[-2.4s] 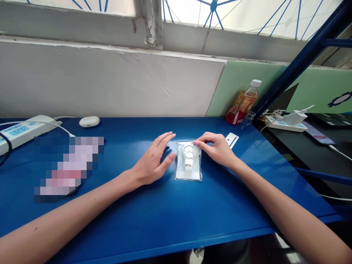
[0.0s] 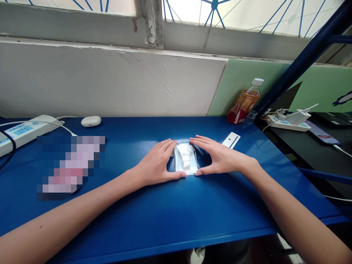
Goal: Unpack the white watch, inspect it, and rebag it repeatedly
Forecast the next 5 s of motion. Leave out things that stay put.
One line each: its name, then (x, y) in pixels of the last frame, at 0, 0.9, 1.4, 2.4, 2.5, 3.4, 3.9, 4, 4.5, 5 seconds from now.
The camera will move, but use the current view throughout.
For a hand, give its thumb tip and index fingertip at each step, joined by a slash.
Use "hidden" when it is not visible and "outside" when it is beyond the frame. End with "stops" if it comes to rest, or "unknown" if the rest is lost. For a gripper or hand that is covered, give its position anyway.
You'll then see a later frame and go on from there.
left hand: (187, 178)/(180, 144) (184, 178)/(181, 144) (184, 177)/(180, 144) (179, 161)/(177, 142) (182, 168)/(178, 143) (183, 166)/(175, 145) (184, 170)/(177, 146) stops
right hand: (197, 177)/(189, 141) (199, 178)/(192, 140) (199, 178)/(192, 141) (194, 164)/(192, 142) (193, 164)/(191, 142) (200, 168)/(194, 145) (200, 168)/(194, 147) (200, 169)/(194, 147) (200, 169)/(192, 147) (199, 169)/(191, 147)

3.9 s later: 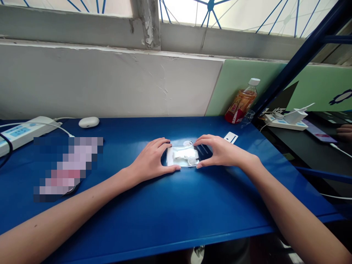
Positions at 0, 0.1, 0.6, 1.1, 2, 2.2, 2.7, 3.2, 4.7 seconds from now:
left hand: (181, 170)/(175, 146) (181, 171)/(174, 146) (181, 171)/(174, 147) (181, 170)/(174, 146) (179, 164)/(175, 148) (175, 157)/(174, 154) (174, 158)/(174, 139) (178, 168)/(182, 151) (180, 168)/(178, 155)
right hand: (197, 168)/(192, 148) (198, 169)/(192, 148) (197, 169)/(189, 147) (197, 169)/(188, 147) (195, 171)/(188, 147) (194, 163)/(188, 150) (195, 146)/(193, 148) (194, 165)/(189, 150) (194, 171)/(189, 150)

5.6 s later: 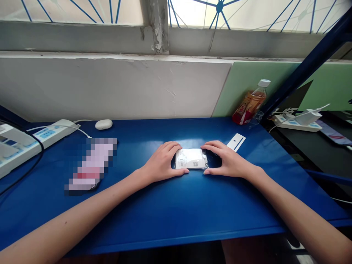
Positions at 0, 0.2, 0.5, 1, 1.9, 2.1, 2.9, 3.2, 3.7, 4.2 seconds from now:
left hand: (189, 173)/(184, 150) (187, 175)/(183, 150) (186, 172)/(181, 149) (185, 169)/(182, 147) (184, 169)/(184, 148) stops
right hand: (205, 174)/(200, 149) (205, 174)/(200, 149) (205, 172)/(200, 149) (204, 165)/(200, 148) (210, 154)/(201, 147) (210, 154)/(201, 151) (202, 158)/(198, 155) (209, 158)/(206, 154) (203, 163)/(200, 154) (202, 162)/(198, 155)

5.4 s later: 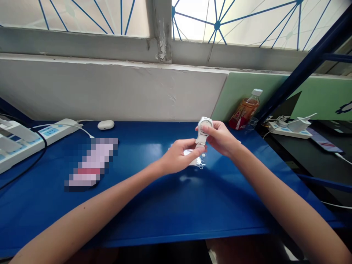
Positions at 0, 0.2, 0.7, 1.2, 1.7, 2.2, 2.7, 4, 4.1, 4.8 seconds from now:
white wristwatch: (205, 129) (197, 135) (198, 139) (198, 139) (196, 138) (196, 138) (196, 136) (200, 140) stops
left hand: (206, 147)/(207, 151) (203, 145)/(207, 154) (205, 153)/(211, 163) (202, 154)/(210, 164) (201, 153)/(210, 161) (198, 153)/(210, 162) (201, 153)/(207, 158) (209, 161)/(214, 171) stops
right hand: (201, 126)/(197, 132) (198, 118)/(188, 125) (199, 126)/(186, 123) (202, 124)/(182, 129) (201, 125)/(181, 131) (201, 125)/(181, 130) (199, 127)/(184, 130) (195, 141)/(189, 134) (194, 143)/(190, 135) (207, 125)/(187, 133)

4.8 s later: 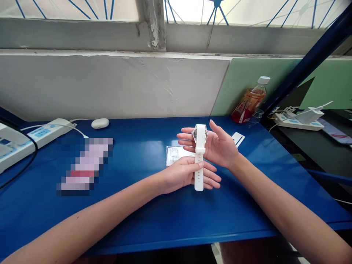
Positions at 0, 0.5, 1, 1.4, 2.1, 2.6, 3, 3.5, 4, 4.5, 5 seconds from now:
white wristwatch: (200, 139) (201, 138) (201, 139) (201, 139) (203, 140) (211, 131) (209, 134) (201, 145) (202, 148) (202, 147) (198, 142)
left hand: (209, 163)/(217, 172) (208, 161)/(215, 164) (211, 168)/(221, 170) (208, 167)/(220, 169) (206, 166)/(217, 168) (200, 146)/(216, 160) (201, 147)/(208, 144) (213, 159)/(213, 166) (214, 161)/(218, 171) (212, 157)/(214, 168) (210, 154)/(212, 162)
right hand: (207, 120)/(184, 130) (204, 121)/(185, 129) (201, 124)/(184, 129) (209, 118)/(185, 132) (211, 118)/(187, 132) (216, 114)/(206, 118) (213, 118)/(205, 126) (202, 127)/(185, 134) (211, 117)/(183, 134) (222, 113)/(186, 133) (214, 117)/(187, 126)

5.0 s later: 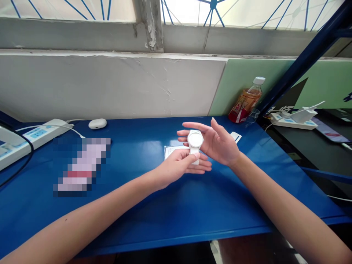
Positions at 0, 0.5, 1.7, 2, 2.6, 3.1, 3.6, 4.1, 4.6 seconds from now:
white wristwatch: (195, 141) (186, 133) (203, 144) (197, 145) (193, 150) (192, 151) (192, 153) hidden hidden
clear plastic bag with white label: (174, 151) (174, 151) (186, 155) (182, 152) (182, 153) (182, 154) (184, 153) (186, 155) (187, 155)
left hand: (206, 152)/(209, 161) (179, 142)/(182, 142) (185, 164)/(182, 145) (181, 159)/(182, 144) (181, 161)/(182, 147) stops
right hand: (210, 117)/(184, 125) (201, 135)/(194, 123) (208, 141)/(204, 141) (201, 142)/(200, 143) (196, 151)/(195, 149) (193, 153)/(192, 151) (198, 155)/(186, 143) (199, 148)/(190, 141) (202, 143)/(196, 140)

